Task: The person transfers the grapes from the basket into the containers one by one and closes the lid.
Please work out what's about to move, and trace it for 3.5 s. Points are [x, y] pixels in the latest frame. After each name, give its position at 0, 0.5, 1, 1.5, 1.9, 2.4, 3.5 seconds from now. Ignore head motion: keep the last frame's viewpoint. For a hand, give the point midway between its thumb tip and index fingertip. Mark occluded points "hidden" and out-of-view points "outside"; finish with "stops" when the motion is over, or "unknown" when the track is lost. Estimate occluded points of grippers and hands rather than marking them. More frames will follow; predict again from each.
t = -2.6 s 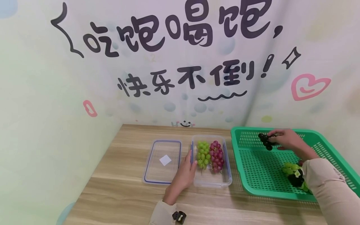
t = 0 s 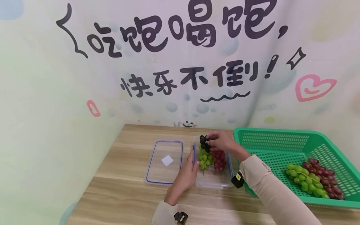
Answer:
right hand: [206, 140] [206, 142] [206, 142] [211, 138] [219, 135] [235, 134] [265, 148]

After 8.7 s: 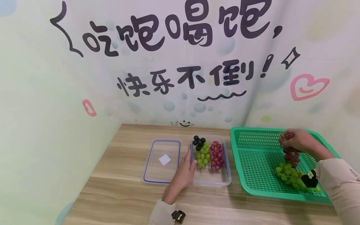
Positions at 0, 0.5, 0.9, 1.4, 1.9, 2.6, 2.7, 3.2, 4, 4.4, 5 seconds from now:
bunch of red grapes: [291, 151] [283, 145] [275, 141] [264, 136] [258, 134] [246, 134] [243, 134] [233, 138] [219, 150] [217, 157] [216, 166]
right hand: [280, 140] [273, 135] [266, 130] [254, 127] [249, 126] [236, 125] [234, 126] [225, 129] [211, 140] [208, 146] [205, 161]

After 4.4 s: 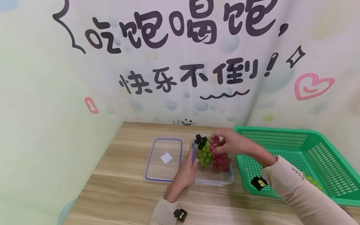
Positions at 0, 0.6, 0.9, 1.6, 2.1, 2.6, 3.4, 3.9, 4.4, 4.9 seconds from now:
bunch of red grapes: [220, 156] [218, 165] [215, 168] [211, 169] stops
right hand: [211, 145] [207, 160] [204, 163] [204, 160] [203, 164] [203, 168] [214, 153] [234, 144] [253, 144] [262, 151]

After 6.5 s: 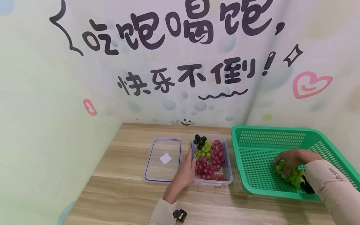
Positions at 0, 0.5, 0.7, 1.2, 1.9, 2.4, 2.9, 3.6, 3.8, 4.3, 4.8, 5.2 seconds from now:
large bunch of green grapes: [291, 174] [290, 174] [289, 172] [279, 164] [267, 153] [260, 147] [250, 145] [227, 152] [222, 155] [215, 160] stops
right hand: [276, 170] [275, 165] [273, 161] [268, 150] [258, 141] [254, 135] [245, 131] [221, 138] [216, 141] [209, 148] [210, 145] [211, 144]

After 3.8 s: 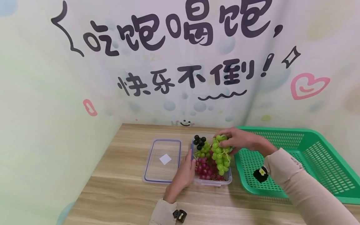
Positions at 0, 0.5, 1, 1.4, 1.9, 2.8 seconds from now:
large bunch of green grapes: [221, 155] [215, 160] stops
right hand: [215, 142] [208, 149] [209, 146] [210, 144] [215, 140] [208, 137]

